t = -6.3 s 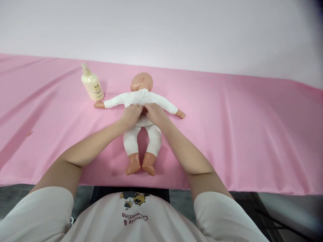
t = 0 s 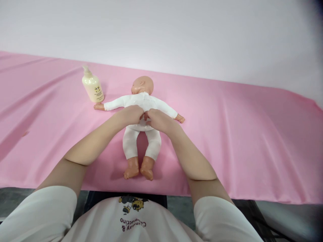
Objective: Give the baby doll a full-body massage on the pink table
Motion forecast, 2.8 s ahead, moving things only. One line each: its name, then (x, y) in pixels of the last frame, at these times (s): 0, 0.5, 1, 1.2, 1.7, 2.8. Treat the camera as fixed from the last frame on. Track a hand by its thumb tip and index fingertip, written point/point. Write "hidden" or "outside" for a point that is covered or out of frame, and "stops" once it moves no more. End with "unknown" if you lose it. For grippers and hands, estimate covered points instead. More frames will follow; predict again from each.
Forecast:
right hand: (149, 122)/(144, 121) (148, 117)/(144, 119) (147, 113)/(143, 113) (147, 111)/(144, 112) (147, 107)/(144, 107) (148, 104)/(148, 103)

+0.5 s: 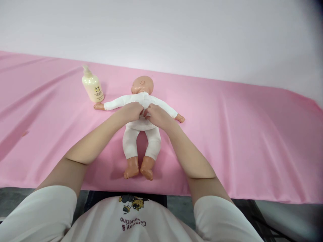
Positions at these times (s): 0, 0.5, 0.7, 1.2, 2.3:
right hand: (148, 116)/(144, 118) (147, 112)/(143, 112) (147, 111)/(144, 111) (147, 107)/(143, 107) (148, 104)/(148, 103)

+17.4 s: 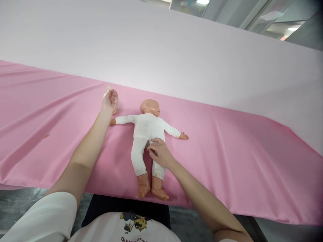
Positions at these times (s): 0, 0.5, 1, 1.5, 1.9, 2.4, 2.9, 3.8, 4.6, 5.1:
left hand: (112, 91)/(113, 87) (163, 103)/(171, 99) (155, 107)/(154, 102) (145, 104)/(147, 100) (146, 104)/(144, 99) (147, 104)/(148, 101) stops
right hand: (150, 150)/(147, 153) (162, 103)/(158, 91) (157, 104)/(154, 101) (151, 107)/(149, 101) (152, 106)/(156, 102) (152, 106)/(151, 101) (152, 106)/(151, 100) (152, 106)/(154, 100) (152, 107)/(148, 103) (152, 107)/(150, 101)

